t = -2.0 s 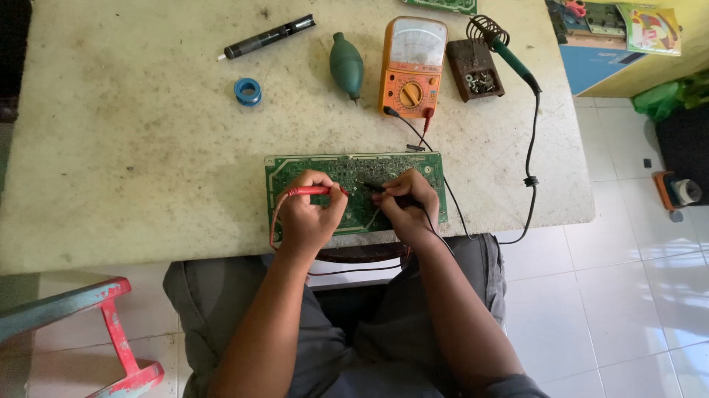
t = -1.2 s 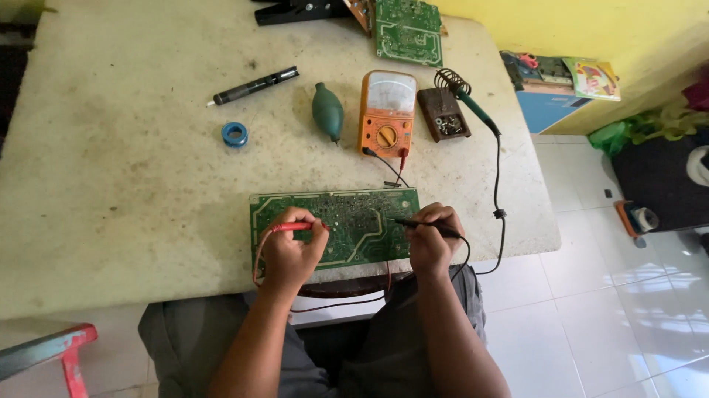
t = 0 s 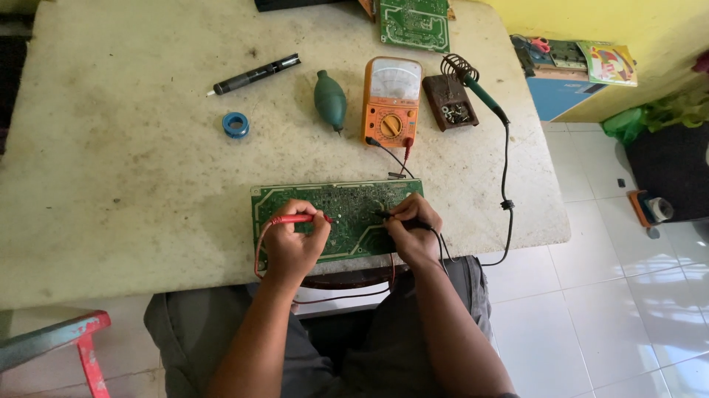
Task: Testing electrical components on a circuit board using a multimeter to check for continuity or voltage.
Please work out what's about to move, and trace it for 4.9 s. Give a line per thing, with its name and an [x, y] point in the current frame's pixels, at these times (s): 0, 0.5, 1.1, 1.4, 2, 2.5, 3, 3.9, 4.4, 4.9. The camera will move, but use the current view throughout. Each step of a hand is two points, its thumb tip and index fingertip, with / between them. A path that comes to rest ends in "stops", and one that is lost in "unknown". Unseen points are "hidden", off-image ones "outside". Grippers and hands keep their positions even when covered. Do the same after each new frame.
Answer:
red multimeter probe: [302, 218] [303, 219] [330, 217] stops
left hand: [319, 215]/[318, 217] [320, 213]/[320, 217] [349, 216]/[344, 214] stops

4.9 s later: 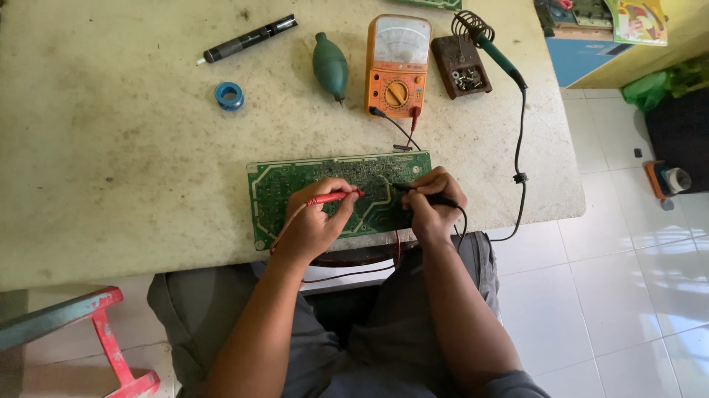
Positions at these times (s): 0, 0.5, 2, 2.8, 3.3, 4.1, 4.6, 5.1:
red multimeter probe: [337, 196] [337, 196] [317, 195] stops
black multimeter probe: [425, 195] [407, 197] [409, 196] [408, 199] [392, 207] [392, 206] [402, 211] [398, 213]
left hand: [355, 195]/[351, 191] [356, 196]/[353, 192] [338, 190]/[334, 191] [335, 190]/[331, 190] [337, 188]/[331, 188] [337, 193]/[333, 193] stops
right hand: [410, 190]/[421, 196] [399, 192]/[408, 196] [398, 192]/[407, 196] [395, 195]/[404, 200] [382, 201]/[389, 211] [379, 201]/[389, 210] [389, 207]/[400, 214] [382, 211]/[393, 216]

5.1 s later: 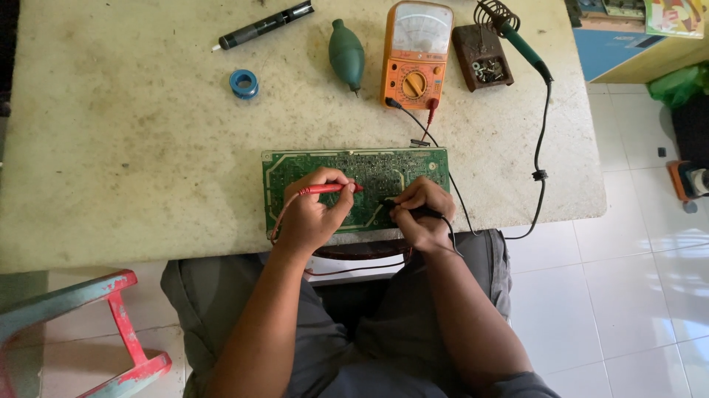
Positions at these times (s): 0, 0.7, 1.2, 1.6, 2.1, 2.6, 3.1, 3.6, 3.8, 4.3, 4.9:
right hand: [396, 205]/[406, 212] [397, 204]/[406, 211] [397, 203]/[406, 209] [409, 197]/[418, 206] [404, 196]/[417, 204] [405, 196]/[418, 205] [407, 196]/[418, 203] [408, 197]/[418, 204] [407, 196]/[418, 203] [408, 195]/[418, 204] [418, 198]/[426, 206]

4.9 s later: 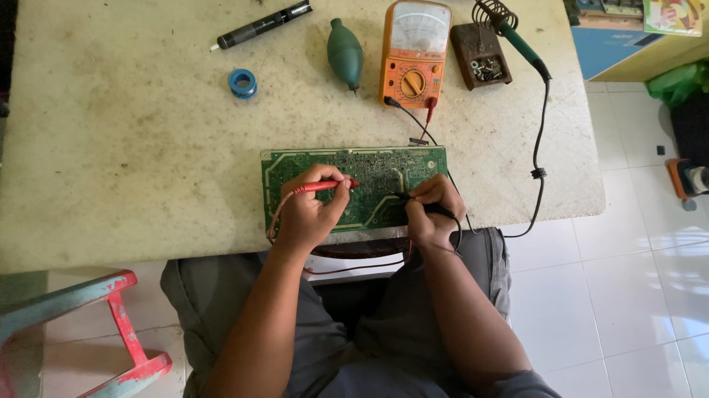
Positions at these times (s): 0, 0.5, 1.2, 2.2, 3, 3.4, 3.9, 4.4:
red multimeter probe: [326, 185] [325, 185] [327, 185] [328, 185] [342, 189] stops
left hand: [347, 182]/[343, 182] [346, 181]/[342, 182] [347, 181]/[343, 181] [347, 181]/[343, 182] [363, 185]/[359, 182] stops

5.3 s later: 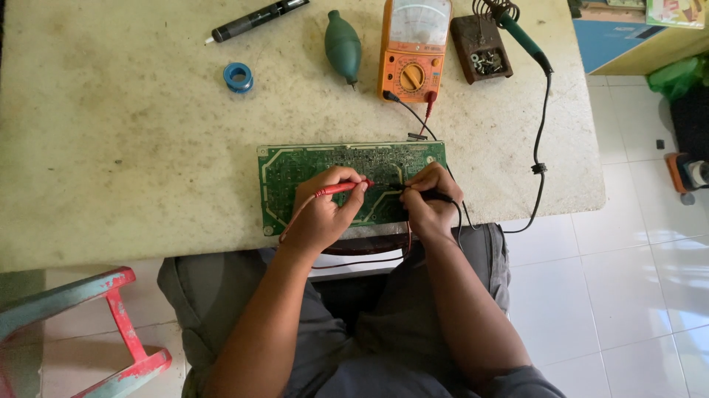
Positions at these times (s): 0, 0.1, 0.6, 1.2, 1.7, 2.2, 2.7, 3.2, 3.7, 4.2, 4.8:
black multimeter probe: [420, 191] [420, 192] [418, 193] [415, 197] [425, 164] [422, 160] stops
right hand: [412, 188]/[420, 192] [412, 189]/[420, 192] [405, 190]/[415, 195] [407, 195]/[415, 202] [412, 164]/[427, 155] [417, 160]/[417, 143] [411, 162]/[411, 148] stops

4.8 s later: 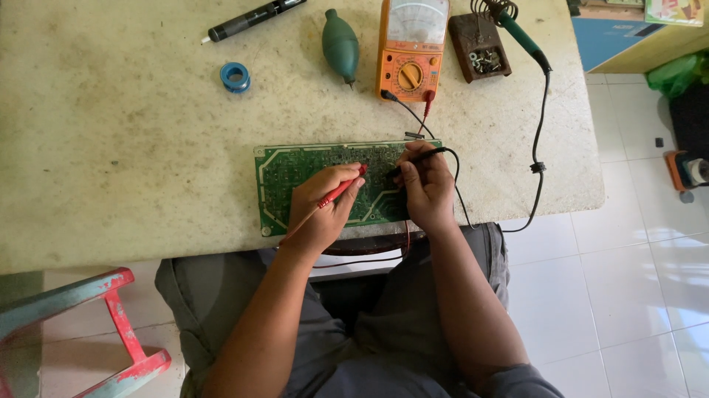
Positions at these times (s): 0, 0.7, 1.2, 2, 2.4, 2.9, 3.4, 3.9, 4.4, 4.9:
black multimeter probe: [415, 160] [415, 160] [415, 161] [416, 163] [415, 165] [418, 163] [416, 169] [442, 162] [448, 170] [461, 174]
right hand: [406, 163]/[408, 148] [406, 162]/[408, 147] [405, 163]/[407, 148] [406, 164]/[410, 154] [406, 166]/[412, 162] [408, 163]/[414, 159] [408, 167]/[414, 165] [431, 153]/[442, 165] [431, 166]/[451, 172] [448, 168]/[454, 170]

